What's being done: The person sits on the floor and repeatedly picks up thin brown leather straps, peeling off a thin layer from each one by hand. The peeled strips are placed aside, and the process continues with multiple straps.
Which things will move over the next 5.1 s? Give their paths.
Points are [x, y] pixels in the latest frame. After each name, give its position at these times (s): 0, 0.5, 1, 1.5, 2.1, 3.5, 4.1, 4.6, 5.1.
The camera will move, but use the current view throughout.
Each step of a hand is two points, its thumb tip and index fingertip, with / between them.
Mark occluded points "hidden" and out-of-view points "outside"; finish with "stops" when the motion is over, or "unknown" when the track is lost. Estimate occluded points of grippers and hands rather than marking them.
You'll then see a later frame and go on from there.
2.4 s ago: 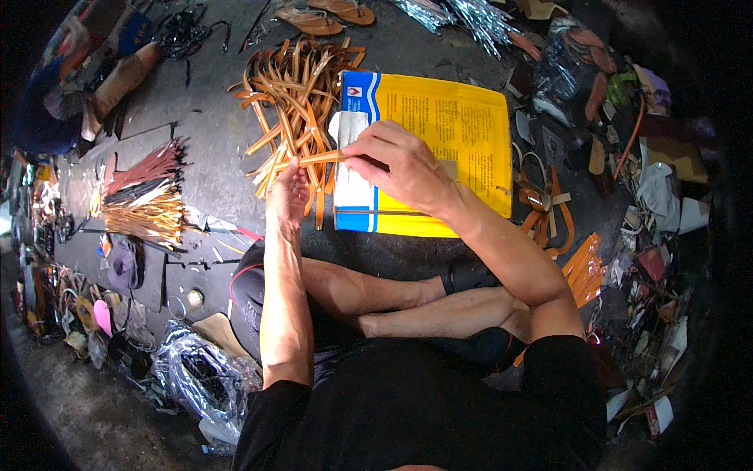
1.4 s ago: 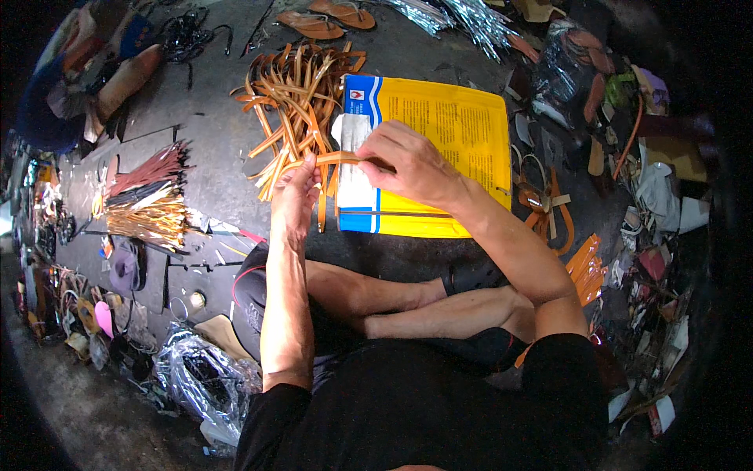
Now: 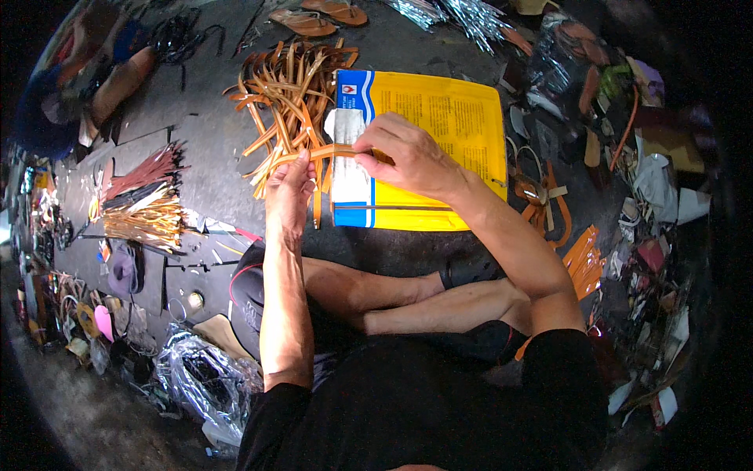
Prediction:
brown leather strap: [322, 151] [312, 153] [236, 87] hidden hidden hidden hidden hidden hidden
brown leather strap: hidden hidden hidden [595, 162] [427, 161] [447, 166] [448, 166] [447, 167] [439, 162]
left hand: [301, 154]/[305, 162] [287, 157]/[292, 162] [219, 95]/[223, 76] [361, 168]/[347, 126] [296, 125]/[305, 126] [328, 147]/[329, 154] [317, 154]/[326, 156] [318, 150]/[324, 158] [286, 162]/[292, 166]
right hand: [361, 158]/[363, 150] [358, 166]/[350, 152] [557, 146]/[552, 136] [572, 159]/[564, 154] [533, 209]/[527, 208] [350, 169]/[350, 155] [353, 165]/[348, 151] stops

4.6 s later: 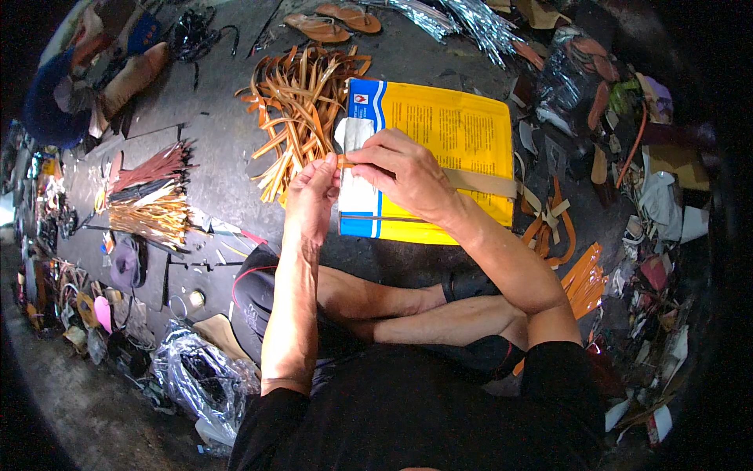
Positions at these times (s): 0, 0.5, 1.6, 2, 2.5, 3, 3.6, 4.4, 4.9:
brown leather strap: [456, 179] [449, 174] [342, 158] [338, 159] [340, 160] [332, 159] [323, 160] hidden hidden
brown leather strap: hidden hidden hidden hidden hidden hidden hidden [542, 213] [591, 199]
left hand: [329, 156]/[335, 164] [297, 165]/[302, 170] [288, 153]/[309, 158] [310, 161]/[314, 166] [327, 155]/[336, 166] [315, 158]/[319, 166] [292, 161]/[299, 166] [279, 152]/[277, 136] [495, 223]/[488, 157]
right hand: [362, 173]/[359, 161] [360, 171]/[356, 157] [361, 167]/[363, 158] [361, 171]/[363, 162] [360, 171]/[363, 162] [362, 167]/[365, 160] [370, 184]/[363, 164] [537, 195]/[545, 196] [592, 196]/[596, 193]

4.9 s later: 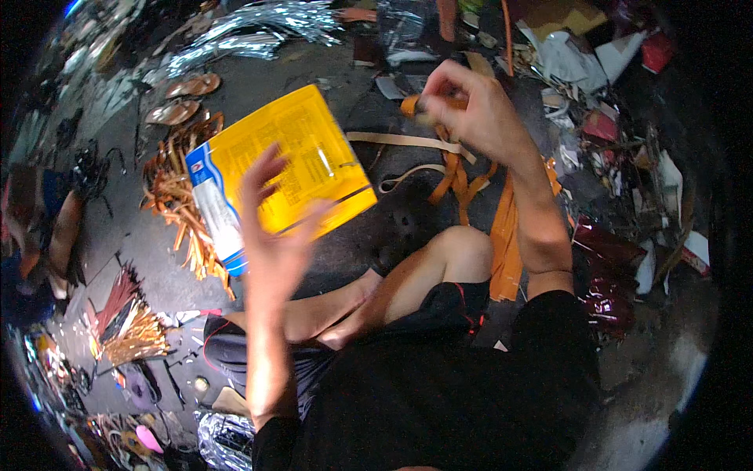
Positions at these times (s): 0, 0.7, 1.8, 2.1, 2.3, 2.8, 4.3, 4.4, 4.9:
brown leather strap: [431, 106] [301, 173] [305, 174] [304, 176] [301, 178] [302, 177] [307, 181] [301, 182] [214, 217]
left hand: [323, 200]/[279, 153] [206, 222]/[214, 225] [206, 218]/[209, 222] [204, 213]/[210, 218] [202, 219]/[210, 220] [205, 222]/[212, 222] [200, 234]/[204, 235] [184, 237]/[199, 229] [203, 225]/[210, 229]
right hand: [427, 103]/[433, 97] [399, 130]/[401, 128] [218, 211]/[214, 204] [224, 220]/[218, 213] stops

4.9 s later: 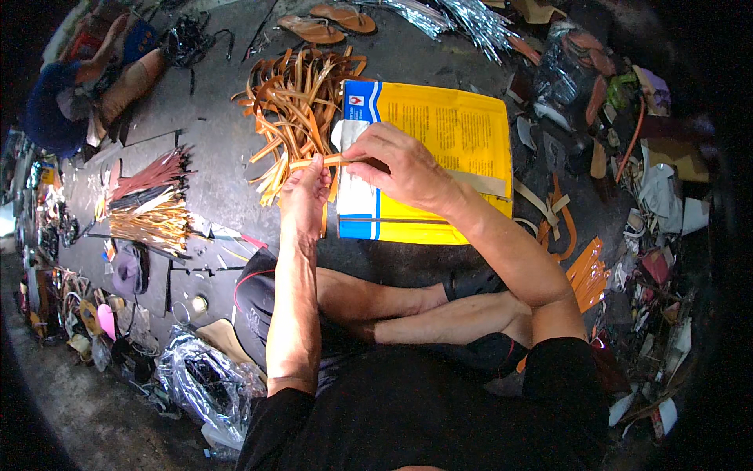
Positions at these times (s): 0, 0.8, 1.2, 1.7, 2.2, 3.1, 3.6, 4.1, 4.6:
brown leather strap: [339, 159] [337, 160] [322, 160] [316, 168] [316, 165] [309, 164] [313, 156] [324, 160] [284, 95]
left hand: [314, 157]/[318, 166] [320, 154]/[323, 165] [288, 159]/[297, 167] [296, 167]/[303, 172] [315, 160]/[323, 165] [314, 159]/[311, 158] [346, 158]/[336, 160] [313, 160]/[318, 160] [252, 123]/[239, 107]
right hand: [354, 171]/[359, 160] [355, 170]/[358, 160] [354, 169]/[358, 159] [362, 170]/[363, 157] [365, 171]/[369, 159] [358, 171]/[360, 164] [378, 176]/[383, 169] [361, 202]/[362, 164] [549, 169]/[544, 167]

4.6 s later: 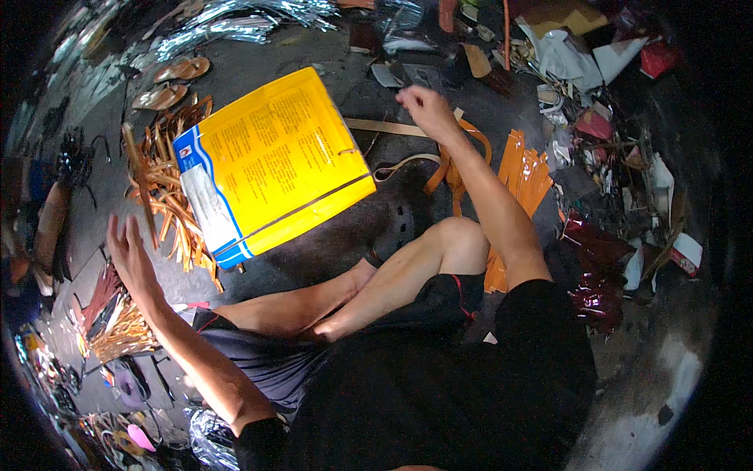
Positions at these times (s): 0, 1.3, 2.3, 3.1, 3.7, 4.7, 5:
brown leather strap: [388, 127] [295, 173] [308, 162] [301, 166] [308, 163] [211, 207] [203, 209]
left hand: [128, 221]/[118, 211] [201, 235]/[200, 238] [194, 209]/[200, 213] [192, 213]/[200, 212] [191, 224]/[195, 223] [188, 226]/[191, 227] [163, 239]/[187, 223]
right hand: [404, 97]/[401, 97] [405, 119]/[412, 125] [213, 204]/[207, 199] [208, 212]/[206, 205] stops

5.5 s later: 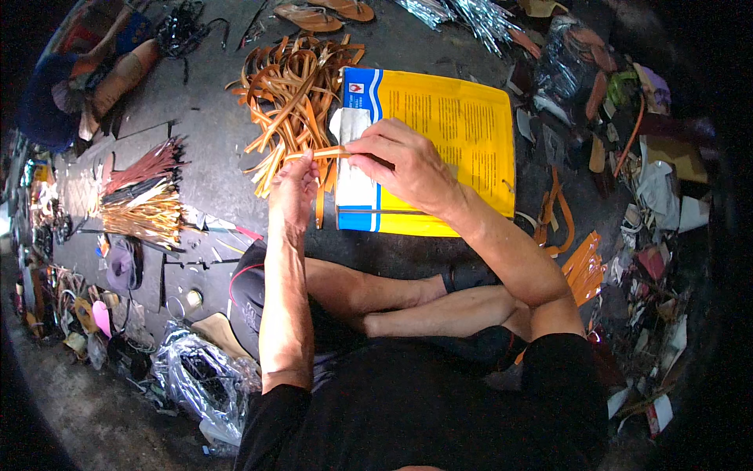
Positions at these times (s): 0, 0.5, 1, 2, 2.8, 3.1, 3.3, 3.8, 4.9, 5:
brown leather strap: hidden hidden hidden [555, 228] [515, 213] [457, 228] [445, 197] [435, 176] [464, 168] [464, 172]
left hand: [306, 154]/[307, 161] [321, 147]/[329, 155] [308, 149]/[310, 156] [258, 149]/[250, 135] [528, 243]/[521, 224] [428, 233]/[418, 227] [373, 205]/[365, 199] [339, 202]/[335, 201] [337, 150]/[334, 154] [336, 151]/[334, 153]
right hand: [359, 164]/[357, 152] [355, 163]/[356, 154] [359, 162]/[364, 154] [573, 182]/[573, 175] [547, 234]/[561, 210] [537, 244]/[537, 242] [549, 216]/[548, 219] [548, 179]/[545, 181] [358, 149]/[359, 140] [361, 151]/[359, 141]

